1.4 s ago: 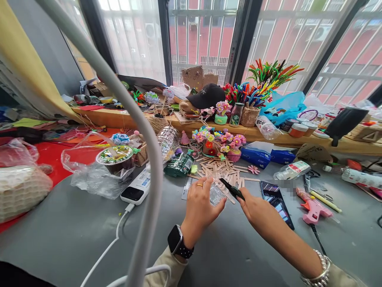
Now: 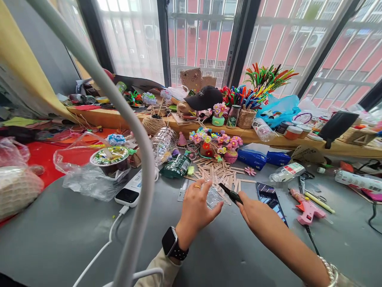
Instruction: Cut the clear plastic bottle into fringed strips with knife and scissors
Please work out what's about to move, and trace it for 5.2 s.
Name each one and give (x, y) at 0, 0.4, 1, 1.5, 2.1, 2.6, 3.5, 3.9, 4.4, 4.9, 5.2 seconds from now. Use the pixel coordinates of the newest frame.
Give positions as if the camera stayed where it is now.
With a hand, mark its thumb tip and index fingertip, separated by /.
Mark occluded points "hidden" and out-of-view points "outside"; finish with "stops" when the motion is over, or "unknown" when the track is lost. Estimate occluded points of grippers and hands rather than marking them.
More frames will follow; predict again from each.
clear plastic bottle section: (212, 198) (214, 200) (218, 202) (219, 201) (218, 202) (215, 201) (213, 202) (213, 201) (215, 200) (212, 198) (216, 201)
black utility knife: (236, 198) (233, 198) (236, 200) (242, 203) (241, 204) (239, 200) (239, 202) (239, 200) (236, 197) (239, 201) (237, 199)
left hand: (219, 202)/(212, 183) (221, 205)/(214, 184) (222, 208)/(216, 187) (224, 210)/(217, 188) (223, 209)/(217, 187) stops
right hand: (239, 203)/(237, 201) (239, 205)/(237, 203) (240, 206)/(237, 204) (245, 207)/(242, 207) (246, 208)/(243, 208) (244, 206)/(243, 206) (243, 207)/(241, 208) (243, 206)/(240, 207) (242, 203)/(239, 203) (242, 206)/(241, 206) (242, 206)/(241, 205)

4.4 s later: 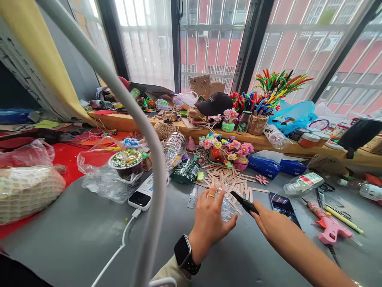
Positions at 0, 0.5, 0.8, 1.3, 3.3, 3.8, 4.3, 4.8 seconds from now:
clear plastic bottle section: (227, 209) (224, 206) (229, 210) (231, 212) (219, 206) (219, 206) (219, 206) (215, 187)
black utility knife: (249, 206) (253, 211) (251, 208) (254, 211) (253, 210) (251, 205) (250, 201) (253, 198)
right hand: (256, 213)/(252, 214) (257, 217)/(255, 216) (256, 217)/(254, 215) (258, 216)/(257, 216) (241, 201)/(244, 200) (239, 199)/(241, 198) (240, 195)/(242, 193) (249, 190)/(246, 189)

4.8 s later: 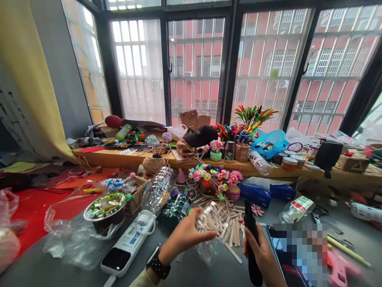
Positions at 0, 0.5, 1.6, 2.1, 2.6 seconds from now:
clear plastic bottle section: (208, 231) (205, 251) (205, 252) (207, 254) (207, 257)
black utility knife: (251, 242) (239, 246) (231, 242) (231, 241) (235, 247)
left hand: (214, 238)/(204, 213) (219, 246)/(203, 227) (217, 244)/(201, 229) (220, 250)/(204, 230) (221, 254)/(206, 228)
right hand: (245, 232)/(242, 229) (238, 249)/(234, 246) (233, 245)/(230, 243) (236, 248)/(233, 247) (237, 254)/(235, 251)

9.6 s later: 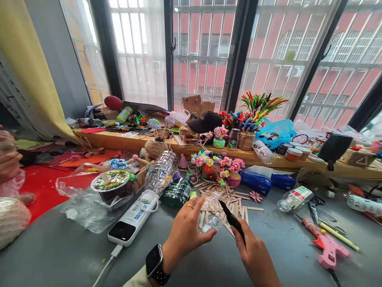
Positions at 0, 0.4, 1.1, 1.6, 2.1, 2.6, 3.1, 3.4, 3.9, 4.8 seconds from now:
black utility knife: (235, 224) (233, 223) (230, 218) (236, 225) (234, 222) (237, 226) (235, 223) (234, 223) (236, 224) (238, 226)
left hand: (212, 231)/(204, 198) (215, 231)/(206, 198) (211, 231)/(200, 203) (213, 236)/(206, 208) (212, 232)/(205, 207) (213, 234)/(207, 208) stops
right hand: (235, 227)/(232, 221) (234, 226)/(229, 224) (231, 222)/(228, 223) (239, 230)/(235, 225) (239, 230)/(235, 226) (238, 231)/(236, 227) (238, 230)/(236, 227) (238, 231)/(236, 228) (239, 231)/(237, 228) (242, 232)/(239, 231)

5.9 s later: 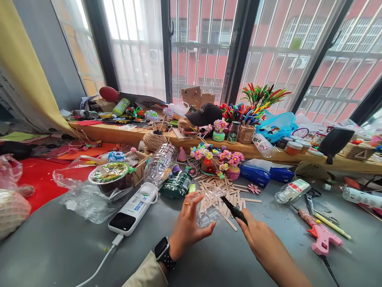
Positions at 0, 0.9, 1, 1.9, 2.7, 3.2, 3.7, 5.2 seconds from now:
clear plastic bottle section: (208, 210) (212, 213) (206, 206) (214, 215) (218, 220) (219, 213) (220, 220) (218, 218)
black utility knife: (238, 214) (239, 213) (241, 224) (253, 223) (250, 219) (260, 226) (253, 219) (250, 221)
left hand: (211, 222)/(206, 197) (214, 226)/(208, 200) (211, 220)/(204, 197) (219, 222)/(217, 202) (227, 233)/(222, 208) (222, 226)/(217, 203) (226, 233)/(222, 209) (226, 232)/(223, 207)
right hand: (240, 218)/(238, 220) (242, 218)/(240, 217) (245, 232)/(242, 233) (242, 214)/(238, 210) (247, 220)/(238, 213) (257, 227)/(248, 218) (249, 222)/(241, 214) (249, 223)/(242, 216)

